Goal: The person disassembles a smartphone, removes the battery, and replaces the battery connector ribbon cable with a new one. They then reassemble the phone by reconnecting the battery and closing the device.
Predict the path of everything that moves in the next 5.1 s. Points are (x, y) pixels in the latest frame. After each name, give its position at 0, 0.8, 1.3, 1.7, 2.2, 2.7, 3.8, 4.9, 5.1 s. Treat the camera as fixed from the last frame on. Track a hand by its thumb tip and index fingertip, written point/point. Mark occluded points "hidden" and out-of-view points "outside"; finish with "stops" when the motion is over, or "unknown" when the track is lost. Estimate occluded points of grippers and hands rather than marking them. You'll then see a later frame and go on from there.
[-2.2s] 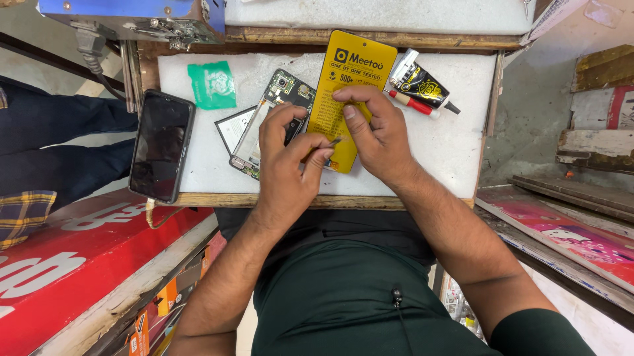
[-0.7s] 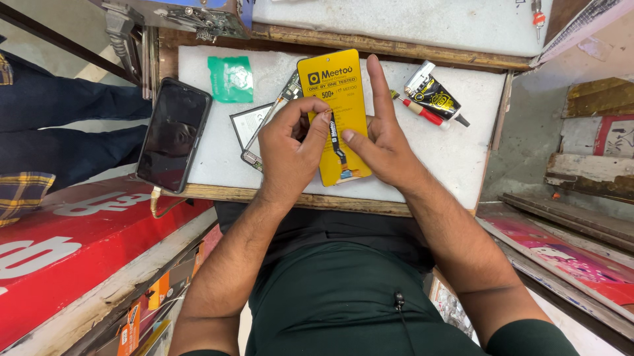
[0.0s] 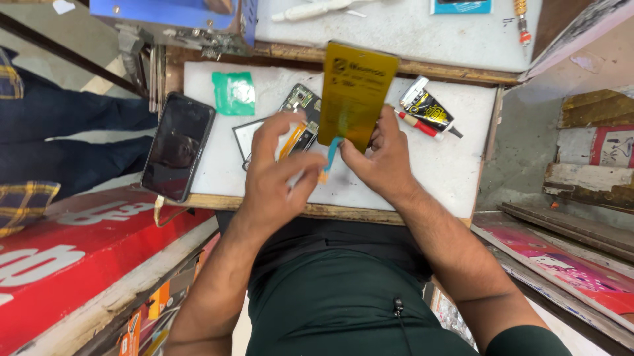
yellow-backed replacement phone screen: (354, 97) (350, 120) (384, 81) (374, 93) (371, 84) (361, 85) (347, 95) (333, 102) (331, 101)
blue protective film strip: (332, 154) (337, 144) (340, 138) (338, 139) (321, 130) (301, 119) (206, 86) (182, 129) (182, 129)
left hand: (315, 167)/(320, 161) (317, 129)/(323, 140) (334, 151)/(328, 133) (335, 144)/(331, 128) (332, 144)/(336, 132) (288, 107)/(285, 97) (218, 113)/(226, 90) (321, 111)/(316, 106) (319, 108)/(314, 101)
right hand: (344, 142)/(358, 108) (344, 142)/(356, 125) (348, 134)/(379, 94) (347, 137)/(374, 99) (345, 137)/(371, 94) (345, 134)/(362, 97) (340, 140)/(351, 99) (334, 147)/(340, 103) (339, 139)/(339, 105)

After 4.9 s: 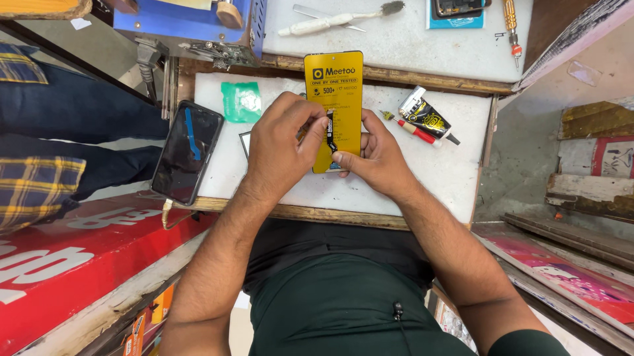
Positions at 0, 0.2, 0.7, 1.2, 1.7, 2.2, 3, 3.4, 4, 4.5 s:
yellow-backed replacement phone screen: (335, 112) (334, 110) (337, 112) (351, 119) (361, 140) (361, 154) (259, 161) (259, 161) (331, 154) (310, 158)
opened smartphone chassis: (292, 141) (292, 141) (292, 141) (292, 141) (292, 141) (292, 141) (292, 141) (298, 144) (369, 140) (362, 141)
left hand: (324, 120)/(318, 115) (321, 117)/(317, 110) (324, 118)/(320, 108) (338, 130)/(333, 115) (345, 150)/(344, 137) (342, 179)/(346, 154) (256, 186)/(256, 156) (254, 180)/(258, 152) (337, 190)/(321, 156) (305, 181)/(309, 154)
right hand: (336, 155)/(342, 112) (341, 147)/(341, 114) (340, 152)/(343, 117) (344, 150)/(349, 114) (353, 141)/(355, 121) (370, 149)/(348, 138) (345, 142)/(346, 113) (324, 122)/(333, 93) (415, 65)/(374, 76) (407, 79)/(351, 81)

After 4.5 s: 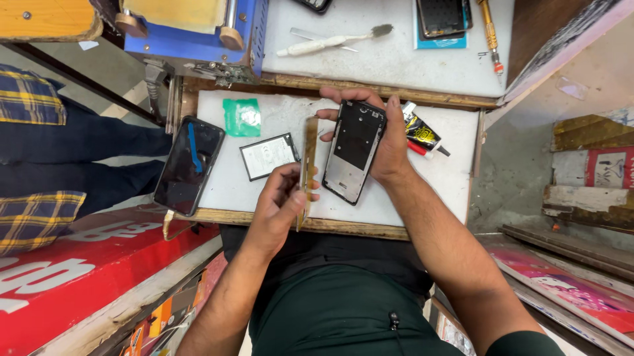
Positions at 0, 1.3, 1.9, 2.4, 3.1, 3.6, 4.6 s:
yellow-backed replacement phone screen: (307, 170) (309, 114) (306, 140) (280, 136) (310, 165) (350, 147) (312, 129)
opened smartphone chassis: (354, 151) (362, 162) (362, 175) (370, 146) (375, 143) (375, 142) (346, 140)
left hand: (302, 193)/(306, 166) (286, 191)/(290, 185) (273, 159)/(304, 139) (302, 186)/(276, 135) (325, 210)/(297, 166) (353, 192)/(326, 141) (319, 177)/(295, 124)
right hand: (398, 95)/(345, 97) (370, 103)/(330, 89) (386, 120)/(325, 108) (427, 93)/(386, 82) (434, 100)/(396, 86) (420, 117)/(385, 78) (359, 128)/(353, 77)

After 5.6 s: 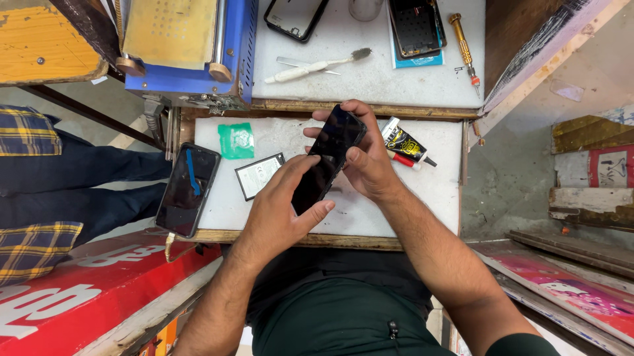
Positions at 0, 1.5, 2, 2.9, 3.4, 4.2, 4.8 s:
opened smartphone chassis: (331, 162) (342, 142) (328, 155) (330, 150) (328, 146) (322, 156) (324, 157)
left hand: (332, 205)/(315, 157) (323, 192)/(320, 173) (322, 172)/(322, 165) (323, 173)/(326, 159) (324, 170)/(325, 155) (314, 148)/(311, 138) (310, 145)/(307, 134)
right hand: (349, 150)/(341, 102) (376, 107)/(328, 103) (353, 119)/(311, 118) (342, 158)/(319, 116) (329, 174)/(317, 120) (330, 184)/(318, 137) (330, 183)/(323, 133)

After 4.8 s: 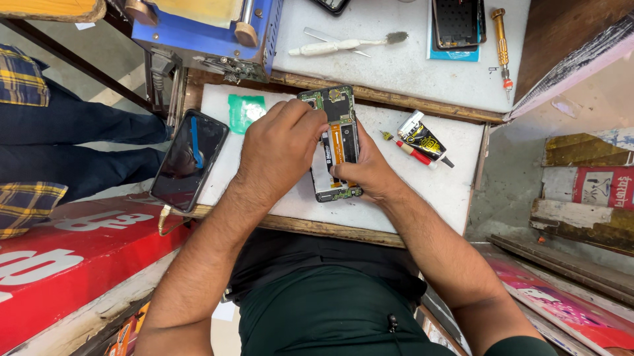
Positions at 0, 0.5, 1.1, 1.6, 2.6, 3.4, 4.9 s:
left hand: (323, 129)/(322, 118) (325, 139)/(323, 126) (319, 141)/(322, 122) (318, 139)/(322, 126) (313, 141)/(319, 133) (320, 136)/(320, 128) (319, 132)/(313, 116)
right hand: (335, 171)/(333, 118) (328, 149)/(327, 131) (327, 146)/(329, 132) (330, 141)/(328, 141) stops

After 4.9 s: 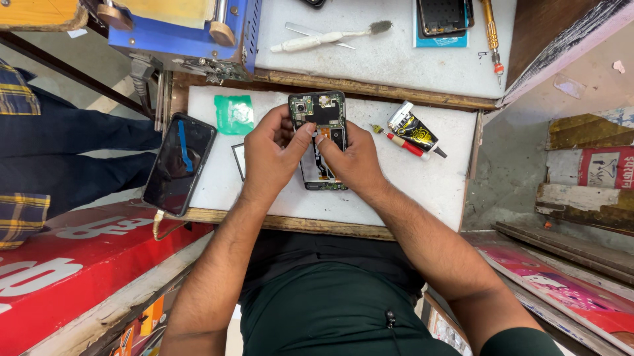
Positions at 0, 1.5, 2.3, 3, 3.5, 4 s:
left hand: (311, 127)/(304, 112) (316, 123)/(316, 120) (316, 124)/(314, 124) (313, 128)/(309, 123) (311, 132)/(310, 123) (325, 136)/(314, 115)
right hand: (319, 139)/(320, 138) (325, 134)/(322, 131) (323, 135)/(323, 134) (320, 135)/(319, 133) (319, 140)/(319, 138) (330, 122)/(323, 120)

